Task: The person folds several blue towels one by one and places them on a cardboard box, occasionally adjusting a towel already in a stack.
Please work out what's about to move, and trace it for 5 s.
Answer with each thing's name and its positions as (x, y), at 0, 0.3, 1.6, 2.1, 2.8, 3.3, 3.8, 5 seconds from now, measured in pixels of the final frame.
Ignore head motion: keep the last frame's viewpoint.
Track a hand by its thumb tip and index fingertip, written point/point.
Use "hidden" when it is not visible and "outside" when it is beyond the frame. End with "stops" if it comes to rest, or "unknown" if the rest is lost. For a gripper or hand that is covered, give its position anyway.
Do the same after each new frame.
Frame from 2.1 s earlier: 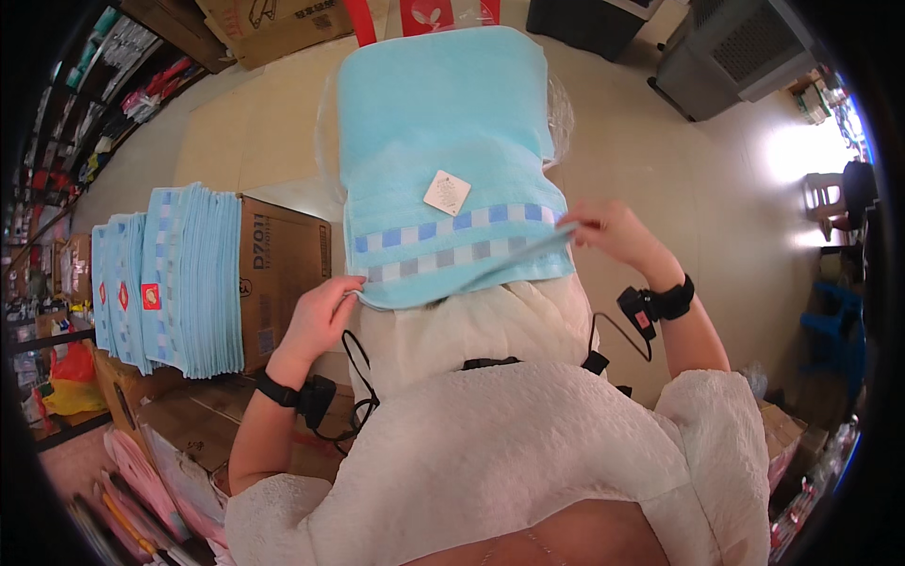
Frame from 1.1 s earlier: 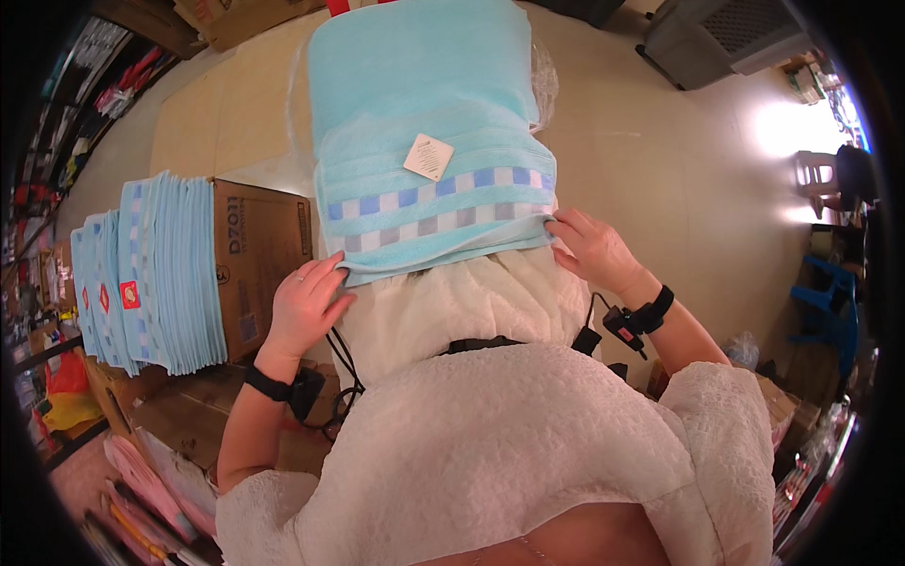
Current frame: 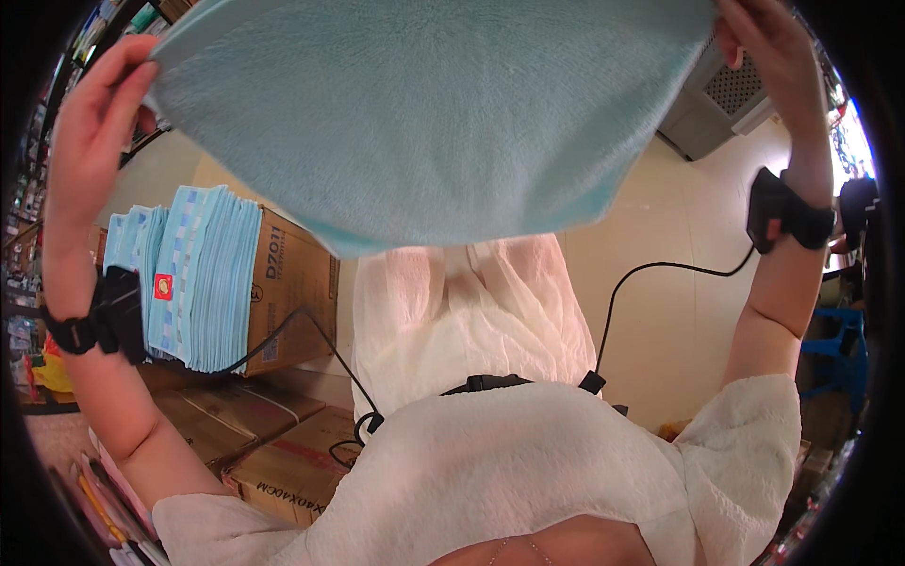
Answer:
blue towel with checkered band: (431, 113) (427, 156) (455, 244) (455, 199) (448, 218) (449, 251) (451, 254) (209, 276)
left hand: (144, 75)/(165, 41) (78, 95)/(105, 78) (368, 309)/(367, 298) (306, 239)/(304, 227) (325, 281)/(330, 276) (359, 320)/(362, 307) (363, 248)/(380, 255) (193, 353)/(199, 356)

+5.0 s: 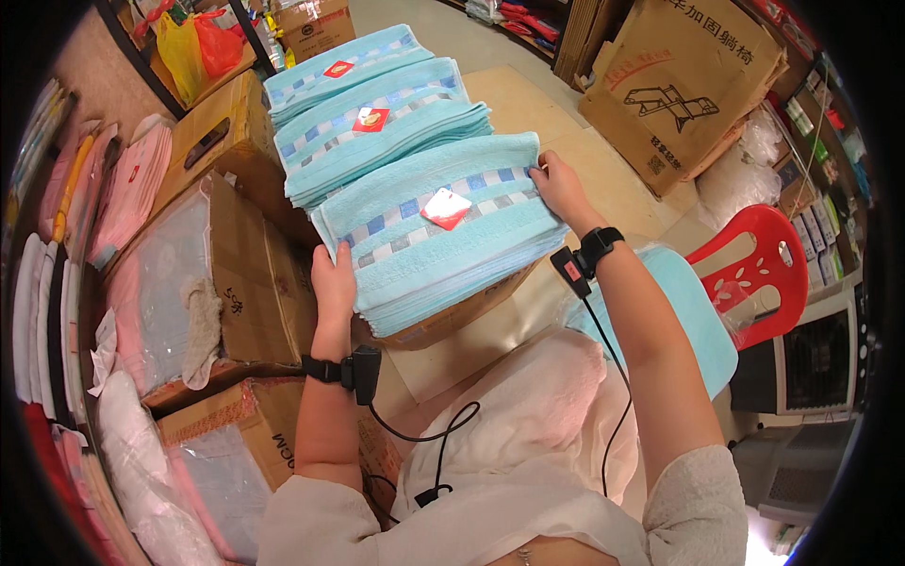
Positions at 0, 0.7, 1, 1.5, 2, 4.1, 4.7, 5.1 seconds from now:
blue towel with checkered band: (441, 215) (457, 196) (476, 209) (448, 226) (451, 253) outside (343, 40) (339, 52)
stack of folded blue towels: (441, 248) (470, 229) (460, 229) (443, 233) (454, 261) outside (344, 46) (341, 60)
left hand: (342, 243)/(339, 246) (337, 233)/(343, 248) (325, 262)/(334, 276) (355, 279)/(362, 303) (352, 300)/(365, 314) (201, 63)/(225, 72) (253, 77)/(270, 92) (257, 115)/(262, 122)
right hand: (530, 169)/(538, 164) (513, 192)/(505, 205) (509, 210)/(502, 216) (519, 200)/(514, 232) (538, 251)/(514, 246) outside (414, 32)/(411, 57) (410, 39)/(407, 65)

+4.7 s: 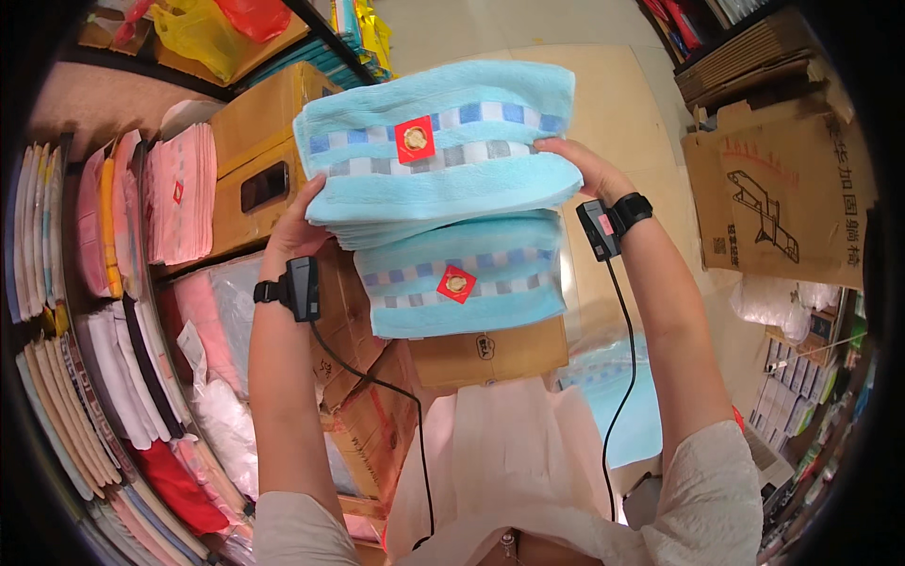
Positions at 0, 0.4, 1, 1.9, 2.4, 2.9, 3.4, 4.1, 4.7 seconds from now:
left hand: (314, 180)/(338, 169) (327, 216)/(330, 189) (313, 218)/(323, 206) (452, 367)/(437, 355) (541, 479)/(553, 452) (555, 460)/(572, 453) (576, 434)/(582, 423) (552, 377)/(547, 365) (573, 429)/(571, 422)
right hand: (537, 140)/(523, 150) (529, 140)/(516, 149) (574, 161)/(564, 159) (583, 489)/(576, 487) (549, 521)/(544, 515) (545, 502)/(560, 487) (577, 495)/(590, 498) (589, 498)/(592, 496) (589, 494)/(591, 495)

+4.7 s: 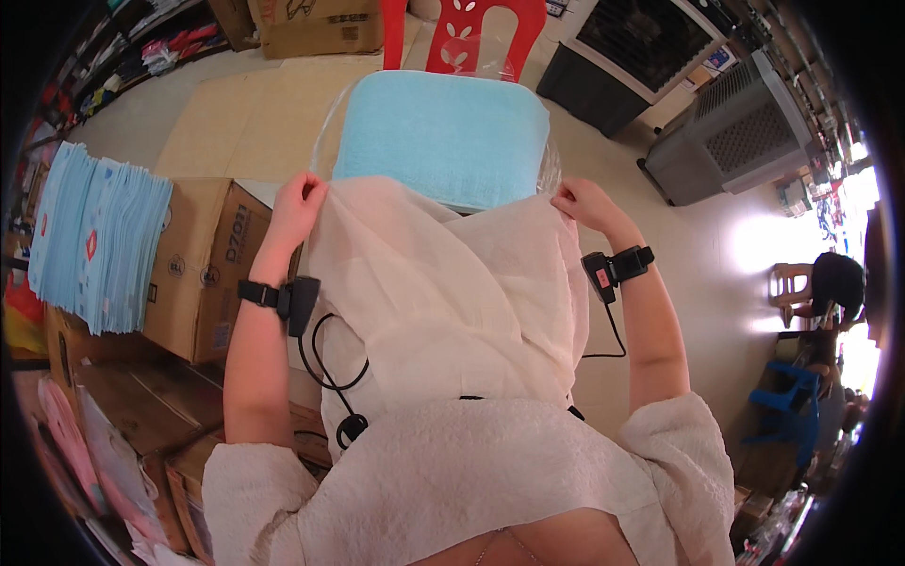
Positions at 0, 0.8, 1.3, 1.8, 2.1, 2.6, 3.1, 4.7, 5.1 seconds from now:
blue towel with checkered band: (443, 137) (443, 137) (443, 137) (452, 144) (453, 141) (460, 101) (449, 110) (442, 99) (445, 97)
left hand: (327, 187)/(322, 191) (351, 173)/(345, 169) (344, 217)/(344, 226) (335, 214)/(334, 224) (323, 205)/(326, 209) (442, 177)/(443, 170) (422, 147)/(418, 144) (456, 137)/(459, 137) (455, 136)/(456, 134)
right hand: (557, 201)/(565, 200) (495, 210)/(491, 221) (545, 207)/(532, 223) (537, 226)/(538, 231) (552, 219)/(550, 221) (469, 176)/(470, 165) (443, 186)/(449, 172) (471, 120)/(471, 116) (457, 119)/(460, 115)

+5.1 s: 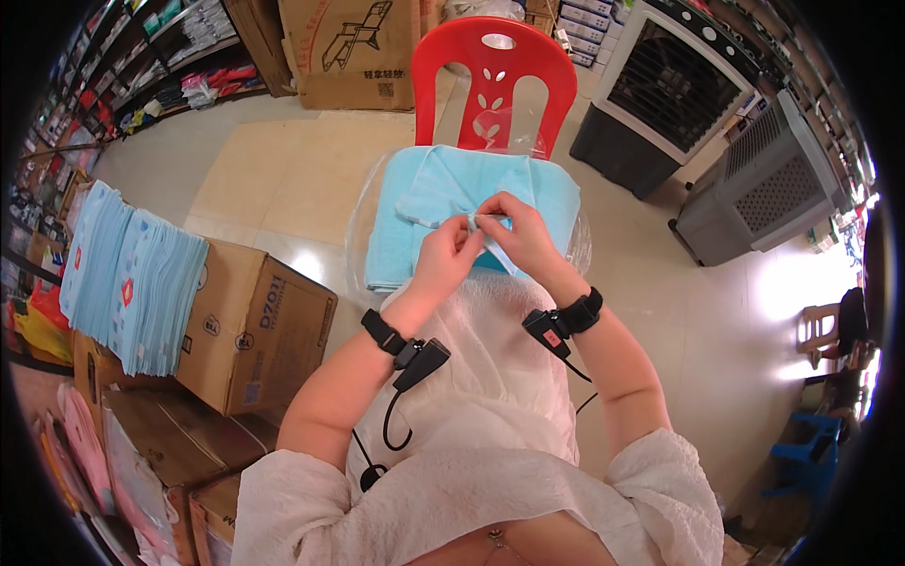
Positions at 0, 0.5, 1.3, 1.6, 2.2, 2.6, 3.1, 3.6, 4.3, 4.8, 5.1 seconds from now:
blue towel with checkered band: (470, 195) (447, 147) (450, 343) (438, 346) (426, 348) (426, 342) (419, 350) (401, 266) (497, 208) (490, 221) (498, 210)
left hand: (480, 236)/(482, 231) (340, 66)/(359, 61) (423, 428)/(453, 426) (427, 430)/(457, 428) (400, 425)/(429, 427) (399, 424)/(429, 424) (402, 426)/(432, 424) (258, 317)/(272, 301) (296, 163)/(315, 147) (332, 197)/(345, 194) (331, 184)/(345, 162)
right hand: (481, 220)/(485, 214) (549, 192)/(538, 169) (512, 268)/(502, 262) (456, 280)/(447, 269) (439, 279)/(423, 262) (463, 262)/(444, 264) (411, 280)/(388, 282) (527, 161)/(514, 147) (699, 187)/(690, 168) (663, 205)/(655, 196) (678, 201)/(672, 187)

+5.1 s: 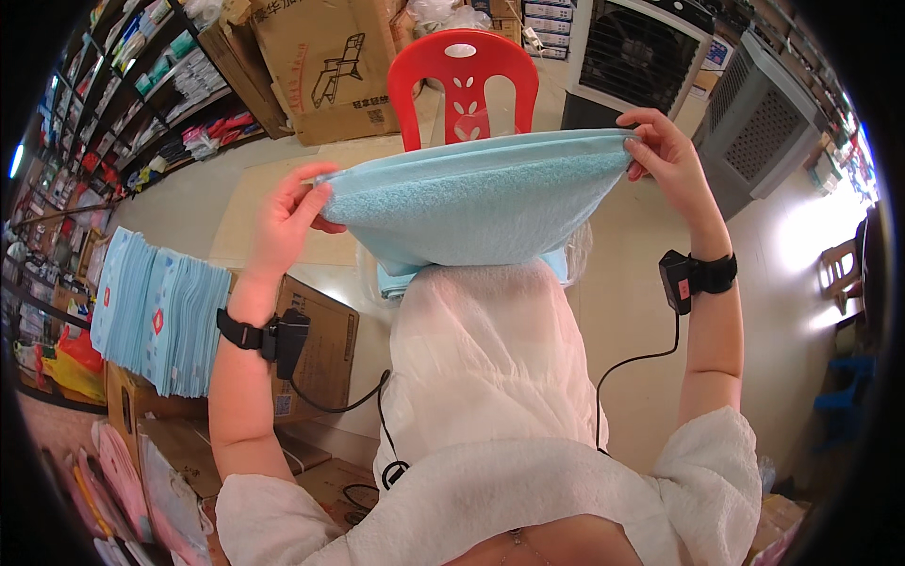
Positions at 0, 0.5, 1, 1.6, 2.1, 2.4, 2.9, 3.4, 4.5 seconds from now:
blue towel with checkered band: (478, 195) (480, 224) (481, 226) (480, 241) (482, 228) (476, 153) (481, 285) (481, 292) (485, 332)
left hand: (326, 187)/(335, 170) (318, 208)/(318, 203) (320, 213)/(317, 215) (326, 228)/(332, 226) (326, 228)/(324, 230) (254, 103)/(268, 77) (139, 135)/(179, 101) (361, 204)/(364, 199) (380, 378)/(381, 370)
right hand: (631, 146)/(623, 135) (634, 185)/(620, 176) (631, 181)/(634, 187) (633, 198)/(631, 200) (641, 169)/(631, 165) (688, 49)/(680, 45) (775, 123)/(766, 115) (581, 196)/(582, 188) (587, 365)/(589, 358)

